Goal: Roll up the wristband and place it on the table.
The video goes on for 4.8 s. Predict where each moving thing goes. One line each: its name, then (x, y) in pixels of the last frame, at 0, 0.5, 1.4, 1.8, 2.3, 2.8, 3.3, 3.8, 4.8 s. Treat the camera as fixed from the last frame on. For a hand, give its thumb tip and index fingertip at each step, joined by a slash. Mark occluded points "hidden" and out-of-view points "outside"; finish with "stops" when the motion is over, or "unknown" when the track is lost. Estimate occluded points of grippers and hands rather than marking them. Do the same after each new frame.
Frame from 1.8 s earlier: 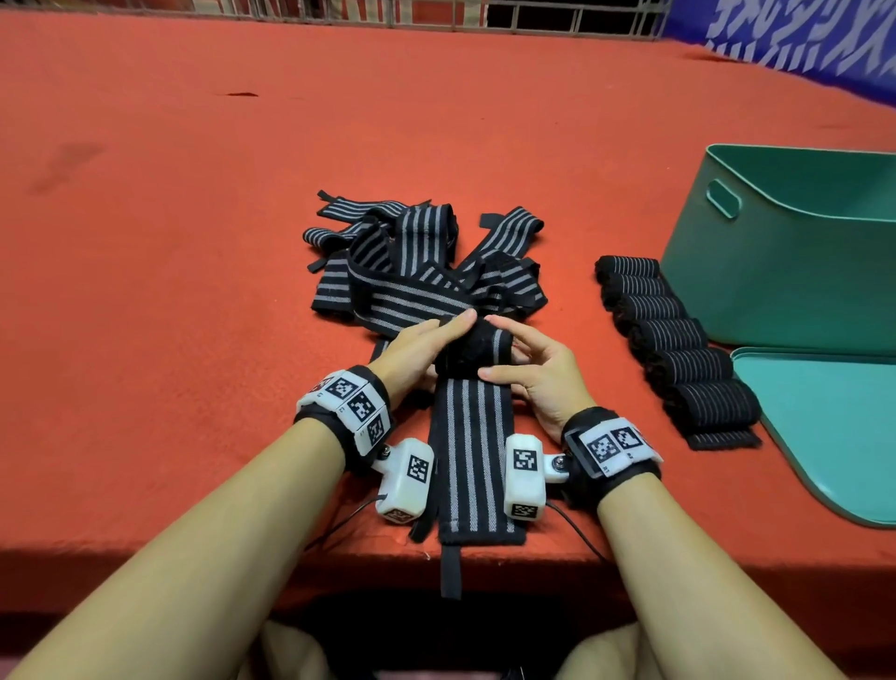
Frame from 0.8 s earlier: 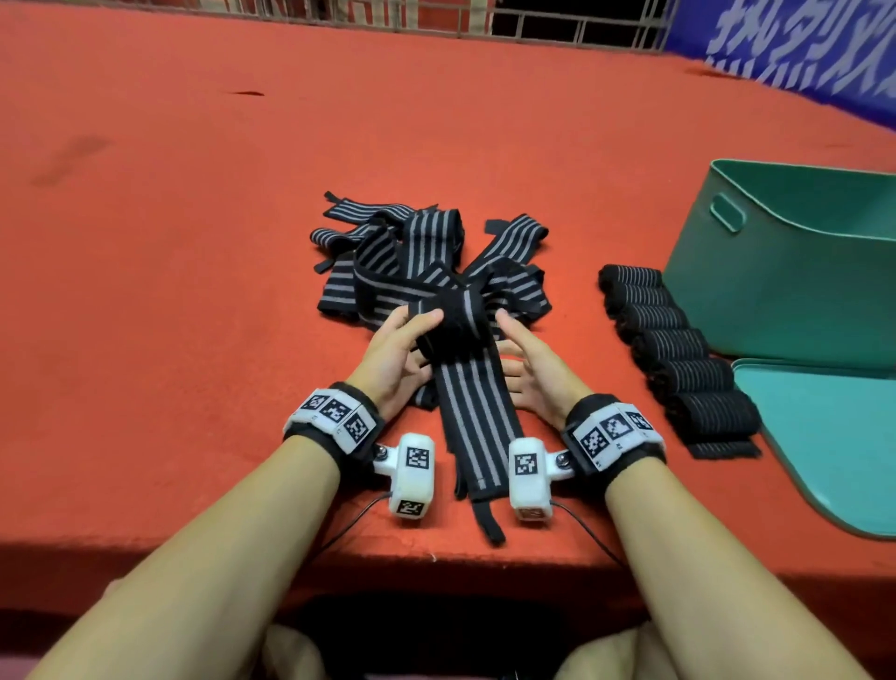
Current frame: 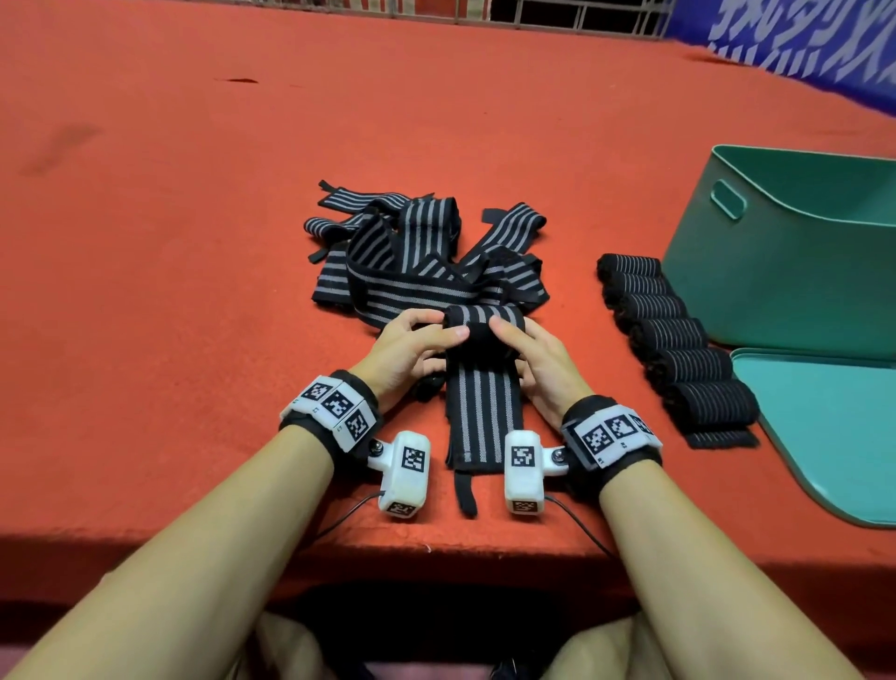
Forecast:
black wristband with grey stripes: (483, 359) (483, 361) (488, 350) (482, 352) (489, 330) (488, 339) (520, 314) (581, 244) (583, 256)
left hand: (464, 335)/(448, 318) (459, 346)/(455, 317) (474, 293)/(477, 318) (469, 319)/(473, 319) (472, 308)/(476, 315) (478, 339)/(469, 315) (504, 314)/(502, 295) (577, 247)/(558, 226) (455, 167)/(464, 167)
right hand: (489, 322)/(482, 319) (484, 340)/(489, 317) (483, 374)/(497, 316) (503, 345)/(483, 315) (502, 331)/(493, 317) (490, 336)/(486, 322) (522, 319)/(526, 297) (601, 242)/(604, 232) (501, 236)/(507, 237)

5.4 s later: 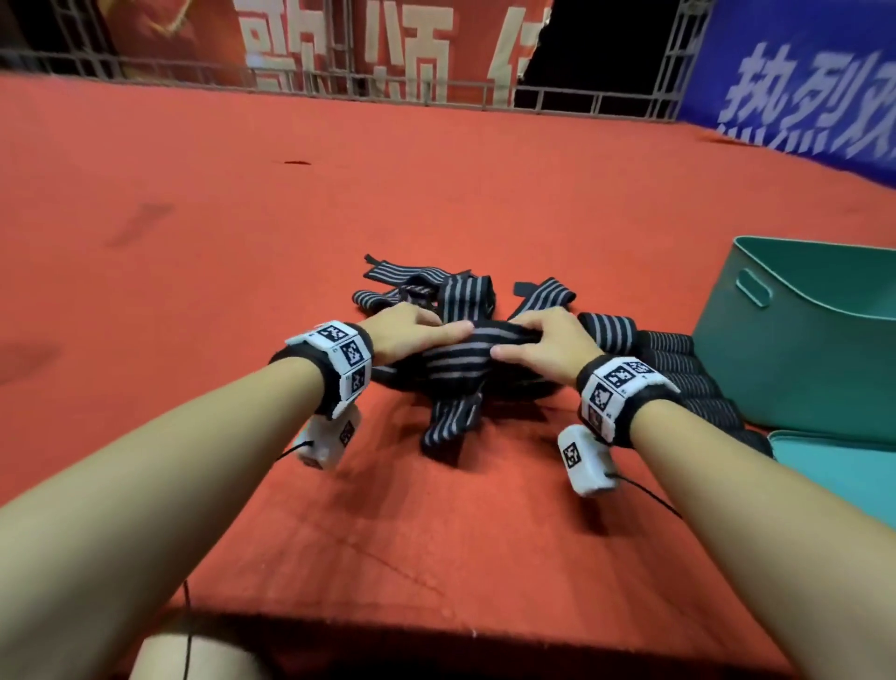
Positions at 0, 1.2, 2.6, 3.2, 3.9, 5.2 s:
black wristband with grey stripes: (462, 356) (450, 353) (446, 433) (512, 376) (514, 366) (496, 420)
pile of striped wristbands: (455, 308) (454, 325) (452, 319) (398, 342) (411, 340) (458, 329)
left hand: (471, 332)/(448, 349) (440, 317)/(443, 311) (423, 379)/(399, 372) (350, 350)/(344, 346) (404, 398)/(397, 399) (445, 308)/(434, 309)
right hand: (493, 352)/(503, 352) (468, 392)/(476, 346) (420, 363)/(443, 351) (548, 316)/(533, 326) (527, 324)/(529, 313) (480, 375)/(462, 371)

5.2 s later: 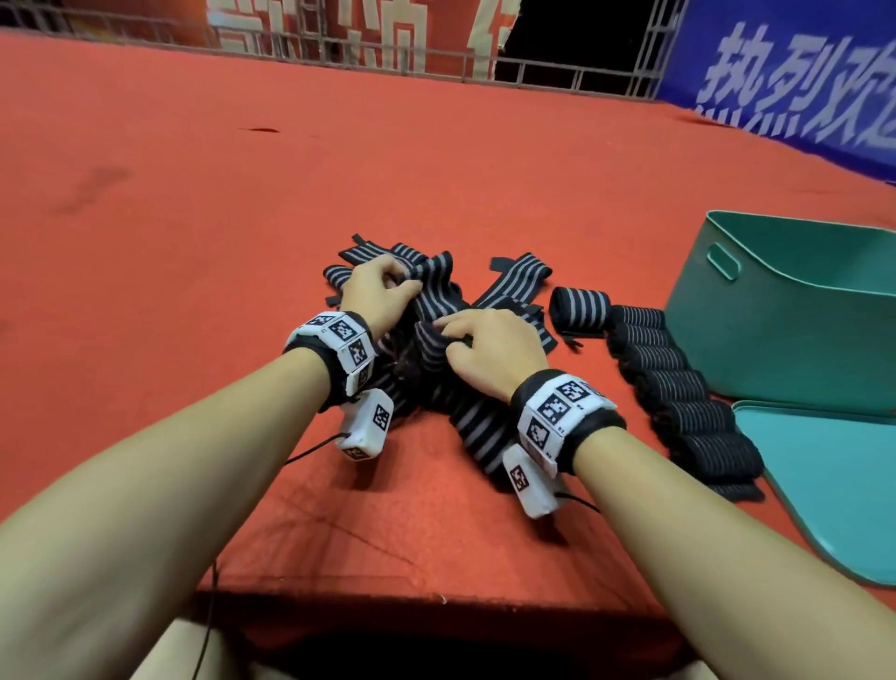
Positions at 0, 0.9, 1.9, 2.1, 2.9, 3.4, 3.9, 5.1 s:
black wristband with grey stripes: (469, 393) (486, 360) (468, 369) (469, 388) (507, 389) (506, 366) (459, 368) (449, 385)
pile of striped wristbands: (431, 301) (403, 327) (382, 295) (392, 290) (392, 290) (412, 334) (388, 285) (388, 285)
left hand: (418, 280)/(407, 281) (415, 285)/(375, 311) (407, 307)/(405, 287) (429, 306)/(419, 298) (506, 358)/(488, 335) (428, 326)/(431, 316) (440, 296)/(447, 291) (440, 310)/(463, 307)
right hand: (453, 348)/(435, 344) (477, 298)/(484, 303) (422, 317)/(440, 297) (432, 356)/(454, 325) (483, 300)/(495, 307) (507, 313)/(510, 300) (463, 322)/(464, 331) (456, 321)/(464, 317)

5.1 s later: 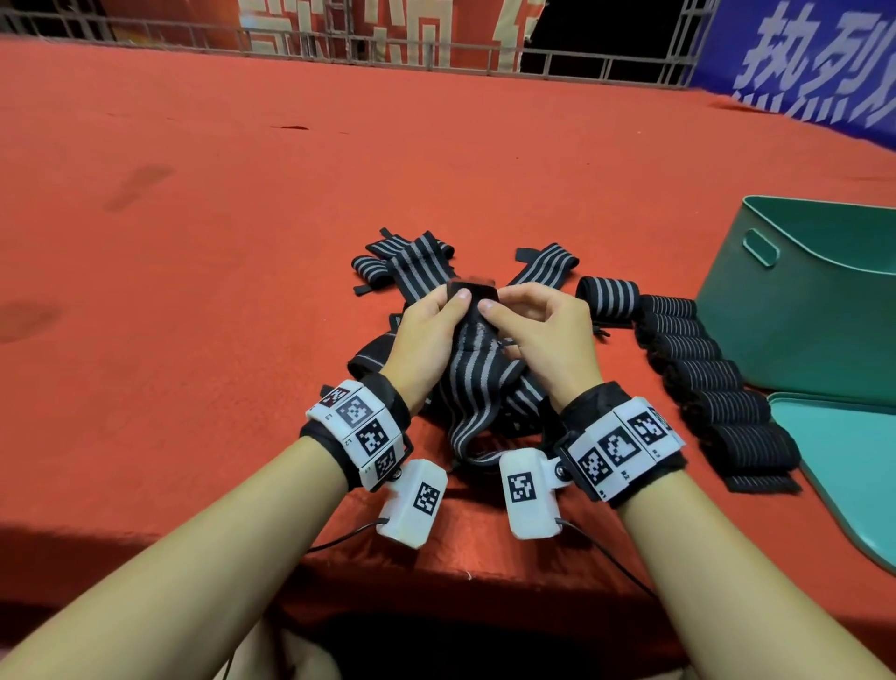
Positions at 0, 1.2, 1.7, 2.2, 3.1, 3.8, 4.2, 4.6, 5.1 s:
black wristband with grey stripes: (476, 367) (487, 307) (514, 303) (518, 360) (499, 289) (478, 350) (483, 393) (485, 428) (478, 449)
left hand: (467, 293)/(490, 290) (466, 167)/(492, 172) (518, 286)/(520, 285) (515, 322)/(520, 340) (417, 125)/(420, 133) (416, 99)/(421, 112) (471, 259)/(479, 266) (485, 325)/(481, 337) (480, 358)/(483, 362)
right hand: (483, 304)/(491, 300) (476, 255)/(484, 301) (517, 228)/(514, 263) (524, 309)/(513, 306) (499, 368)/(490, 345) (468, 454)/(459, 451) (525, 290)/(525, 293) (508, 326)/(499, 319) (499, 361)/(492, 346)

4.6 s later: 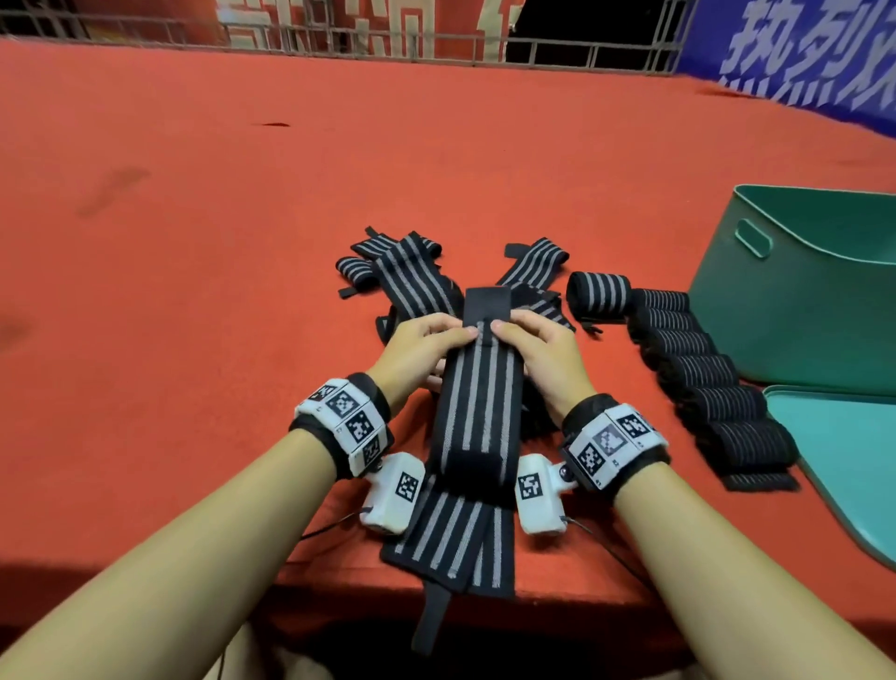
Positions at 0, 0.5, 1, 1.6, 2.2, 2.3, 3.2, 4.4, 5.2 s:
black wristband with grey stripes: (476, 435) (470, 455) (469, 446) (486, 363) (474, 492) (473, 454) (465, 471) (463, 487) (463, 484)
left hand: (473, 327)/(469, 340) (469, 361)/(473, 365) (457, 330)/(452, 316) (457, 197)/(443, 176) (481, 324)/(474, 311) (472, 332)/(466, 320) (457, 326)/(466, 356) (453, 365)/(457, 353) (460, 341)/(464, 354)
right hand: (497, 328)/(487, 320) (489, 364)/(482, 349) (506, 334)/(486, 346) (487, 358)/(481, 343) (501, 384)/(491, 370) (505, 362)/(503, 338) (482, 364)/(478, 347) (470, 375)/(468, 352) (472, 357)/(469, 337)

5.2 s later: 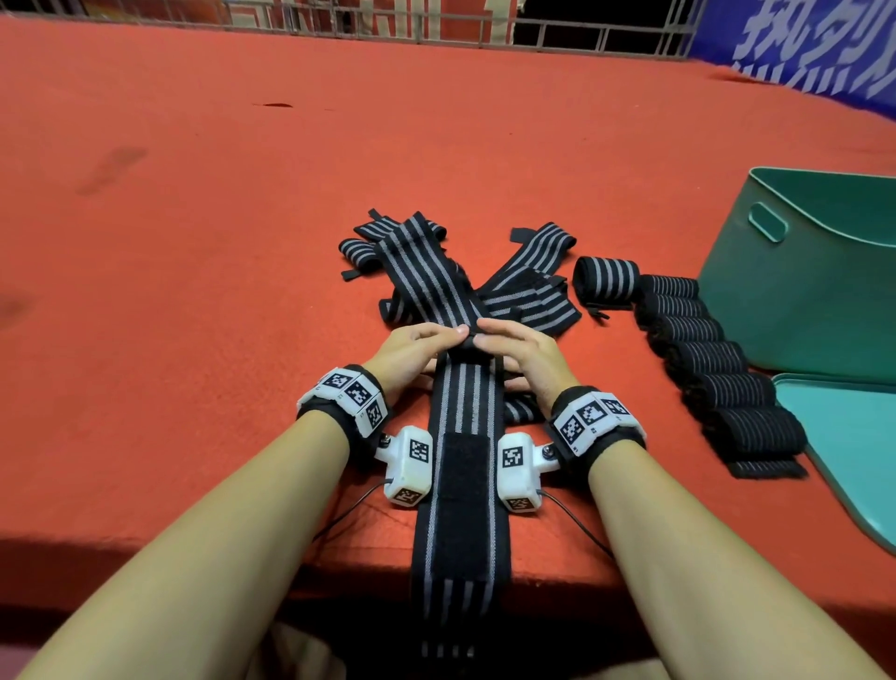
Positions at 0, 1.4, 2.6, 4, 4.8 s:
black wristband with grey stripes: (465, 470) (464, 465) (467, 451) (464, 447) (466, 443)
left hand: (464, 324)/(467, 338) (468, 346)/(464, 336) (450, 363)/(472, 353) (457, 339)/(458, 325) (457, 313)/(459, 338)
right hand: (476, 341)/(474, 320) (475, 357)/(492, 326) (487, 353)/(494, 330) (482, 338)/(476, 331) (483, 371)/(484, 330)

